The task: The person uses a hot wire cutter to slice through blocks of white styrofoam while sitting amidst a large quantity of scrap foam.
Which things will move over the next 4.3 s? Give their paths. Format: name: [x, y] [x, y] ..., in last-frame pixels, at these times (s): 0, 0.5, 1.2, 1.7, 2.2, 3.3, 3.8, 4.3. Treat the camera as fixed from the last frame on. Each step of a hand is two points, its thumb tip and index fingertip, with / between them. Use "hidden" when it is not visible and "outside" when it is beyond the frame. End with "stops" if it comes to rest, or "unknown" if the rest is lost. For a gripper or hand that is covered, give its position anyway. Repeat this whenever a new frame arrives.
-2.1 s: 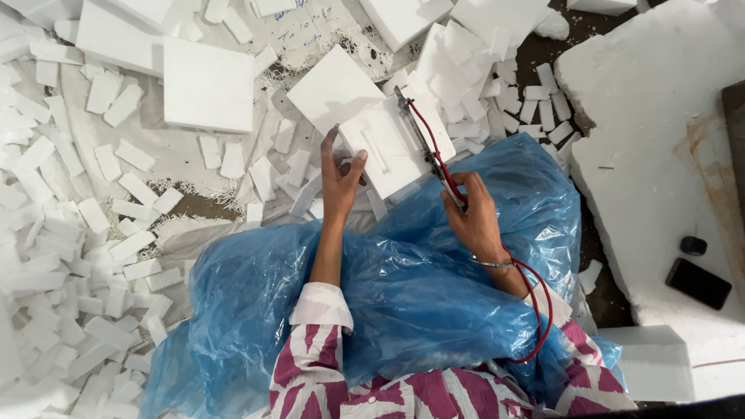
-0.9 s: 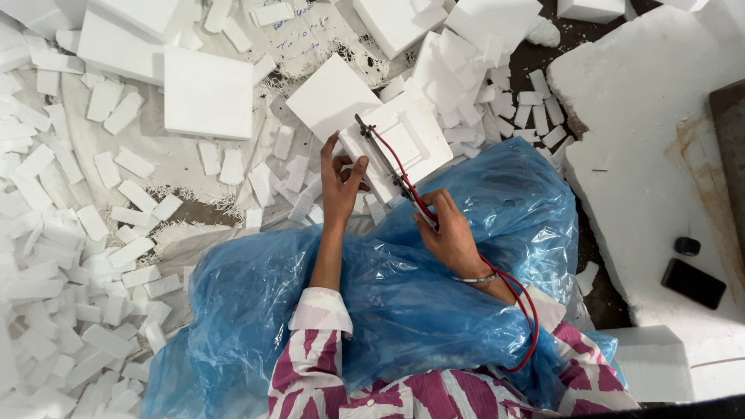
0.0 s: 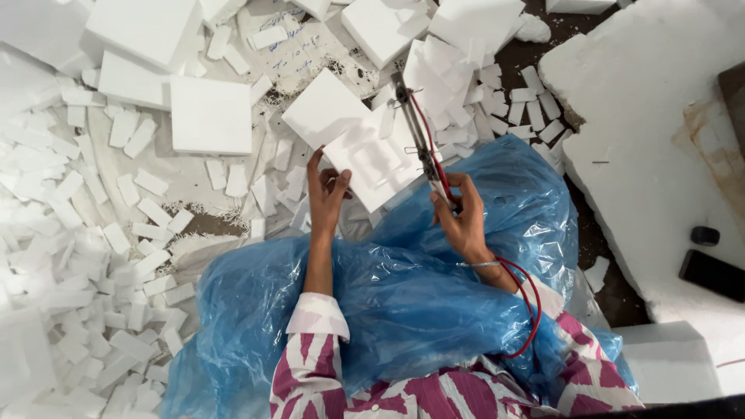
hot wire cutter with red cable: [421, 134] [440, 130] [450, 122] [452, 117] [487, 111] [477, 119] [477, 130] [465, 134]
square white foam block: [372, 161] [225, 288] [19, 368] stops
square white foam block: [324, 108] [324, 108] [324, 108] [324, 120] [393, 147] [379, 150] [352, 146] [359, 149]
left hand: [349, 173]/[320, 150] [185, 281]/[164, 268] [320, 145]/[289, 100] [314, 141]/[278, 130] [351, 145]/[334, 135] [346, 178]/[338, 179] [339, 191]/[338, 184] [348, 195]/[344, 180]
right hand: [434, 194]/[440, 182] [448, 186]/[453, 176] [454, 179]/[460, 174] [454, 173]/[459, 167] [475, 164]/[482, 162] [470, 164]/[476, 163] [470, 165]/[470, 166] [461, 167]/[462, 167]

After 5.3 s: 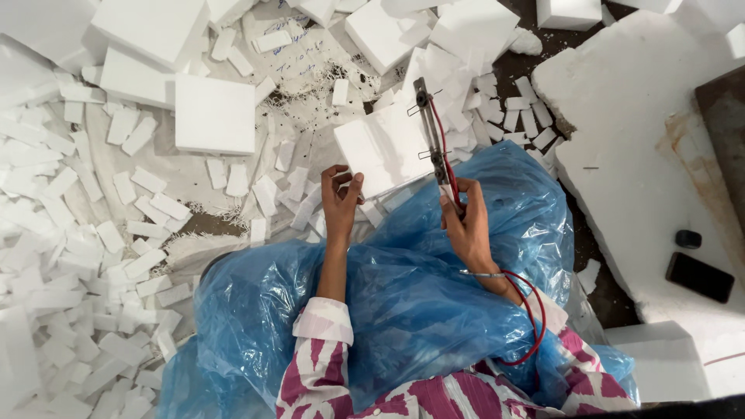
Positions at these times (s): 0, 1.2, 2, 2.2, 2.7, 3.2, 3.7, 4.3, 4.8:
hot wire cutter with red cable: [434, 142] [417, 151] [394, 154] [393, 158] [387, 166] [471, 104] [471, 108] [474, 110] [477, 108]
square white foam block: [382, 151] [382, 148] [388, 147] [389, 147] [389, 149] [389, 146] [411, 150] stops
left hand: [359, 176]/[347, 170] [366, 173]/[351, 166] [371, 176]/[355, 166] [372, 176]/[355, 167] [372, 176]/[356, 167] [360, 173]/[342, 158] [333, 169]/[329, 160] [344, 138]/[334, 126] [345, 174]/[339, 168]
right hand: [445, 197]/[449, 187] [428, 194]/[437, 183] [413, 209]/[421, 196] [410, 212]/[417, 199] [406, 213]/[412, 200] [463, 168]/[471, 159] [465, 164]/[472, 157] stops

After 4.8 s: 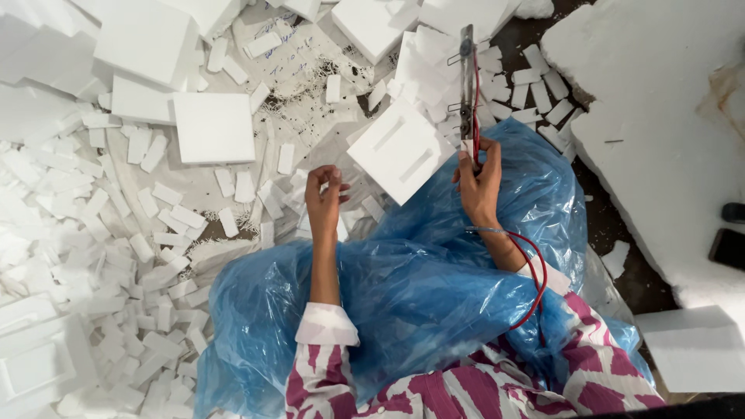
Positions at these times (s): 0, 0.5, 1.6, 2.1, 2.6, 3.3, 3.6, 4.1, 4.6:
hot wire cutter with red cable: [468, 95] [476, 98] [470, 95] [467, 98] [466, 100] [419, 129] [408, 142] [408, 143] [403, 151]
square white foam block: [399, 151] [396, 155] [386, 144] [366, 139] [362, 149] stops
left hand: [342, 177]/[339, 170] [404, 211]/[395, 180] [367, 193]/[334, 180] [348, 178]/[329, 163] [342, 188]/[334, 174] [348, 172]/[338, 163] stops
right hand: [462, 153]/[470, 145] [467, 151]/[476, 146] [464, 152]/[472, 148] [462, 155]/[470, 151] [460, 157]/[469, 150] [434, 189]/[439, 176] [428, 196]/[434, 184] [426, 194]/[434, 182] [420, 199]/[427, 189]

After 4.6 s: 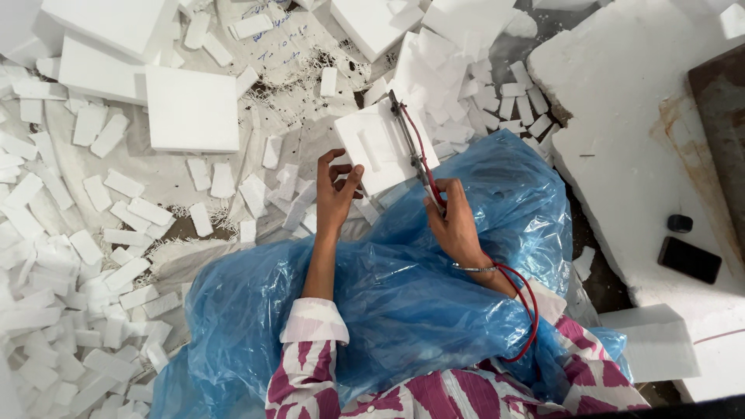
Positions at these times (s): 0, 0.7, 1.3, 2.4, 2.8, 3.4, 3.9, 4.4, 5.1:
hot wire cutter with red cable: [413, 149] [389, 151] [384, 163] [459, 119] [460, 113] [460, 110] [440, 125] [427, 140] [415, 150]
square white foam block: [384, 145] [387, 142] [392, 145] [23, 353] stops
square white foam block: [192, 108] [192, 108] [192, 108] [192, 108] [223, 112] [384, 147] [386, 142] [387, 145] [399, 143]
left hand: [360, 167]/[342, 152] [364, 167]/[345, 152] [367, 167]/[347, 152] [125, 174]/[71, 164] [221, 130]/[178, 133] [353, 171]/[345, 180] [365, 169]/[334, 141] [373, 170]/[343, 143] [377, 168]/[351, 143]
right hand: [427, 199]/[435, 189] [411, 208]/[418, 195] [406, 210]/[412, 198] [457, 174]/[464, 178] [456, 171]/[462, 170] [459, 168]/[464, 168] [452, 186]/[456, 176] [442, 192]/[449, 182] [432, 201]/[440, 191]

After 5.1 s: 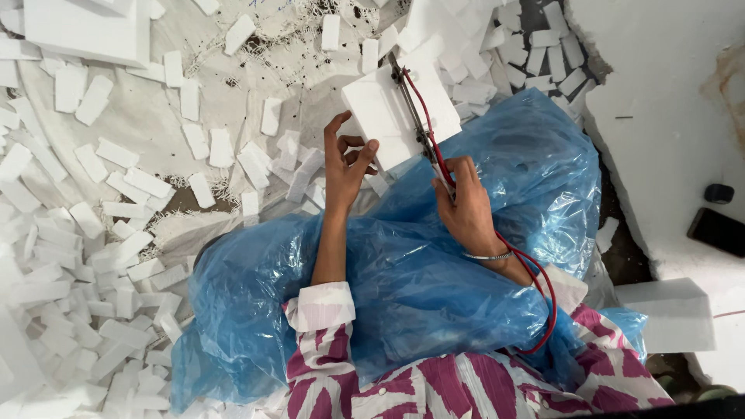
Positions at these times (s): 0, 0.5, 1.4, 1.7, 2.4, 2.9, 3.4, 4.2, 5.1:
hot wire cutter with red cable: [418, 122] [405, 129] [490, 62] [504, 62] [490, 61] [486, 62] [477, 62] [480, 62] [444, 100]
square white foam block: [399, 114] [404, 111] [395, 109] [406, 127] [412, 130] [411, 133] [409, 134] [408, 132] [391, 112]
left hand: [375, 142]/[347, 113] [379, 142]/[350, 113] [349, 130]/[332, 108] [345, 133]/[335, 116] [390, 153]/[383, 132] [363, 139]/[360, 127] [388, 147]/[386, 140] [356, 140]/[325, 123] [374, 136]/[343, 114]
right hand: [435, 180]/[444, 169] [425, 185]/[432, 175] [483, 137]/[492, 127] [491, 131]/[501, 126] [468, 127]/[489, 122] [462, 128]/[486, 122] [457, 129]/[481, 122] [457, 128]/[481, 121] [458, 164]/[467, 152]

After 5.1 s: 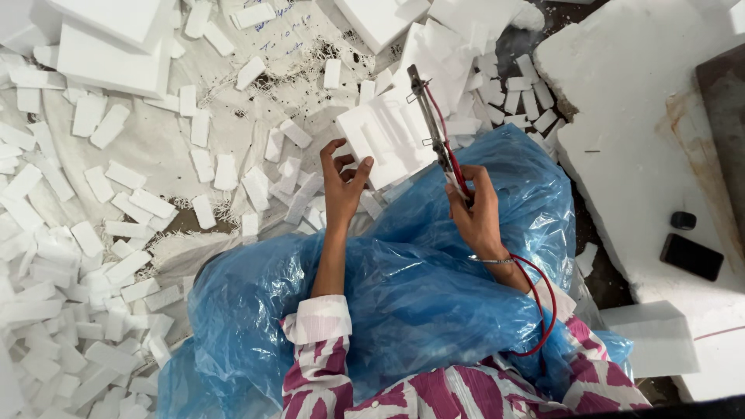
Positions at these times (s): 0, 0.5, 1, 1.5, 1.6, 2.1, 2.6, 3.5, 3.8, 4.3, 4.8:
hot wire cutter with red cable: [434, 128] [425, 136] [408, 145] [393, 151] [391, 154] [390, 149] [470, 108] [489, 112] [469, 98] stops
square white foam block: [387, 139] [389, 136] [391, 133] [394, 133] [395, 134] [398, 131] [365, 159] outside stops
square white foam block: [114, 16] [114, 16] [114, 16] [114, 16] [114, 16] [114, 16] [114, 16] [114, 16] outside outside outside
left hand: [370, 160]/[342, 140] [369, 159]/[342, 139] [372, 159]/[345, 141] [373, 159]/[346, 141] [374, 159]/[347, 141] [373, 156]/[347, 140] [335, 183]/[310, 161] [133, 43]/[111, 51] outside/[114, 7] [79, 41]/[11, 55] [95, 108]/[59, 105]
right hand: [448, 186]/[457, 175] [441, 186]/[452, 175] [425, 196]/[436, 183] [416, 200]/[423, 187] [415, 201]/[423, 189] [416, 201]/[423, 187] [473, 168]/[479, 165] [474, 160]/[484, 161] [460, 146]/[468, 148] [456, 142]/[465, 142] [461, 147]/[470, 147]

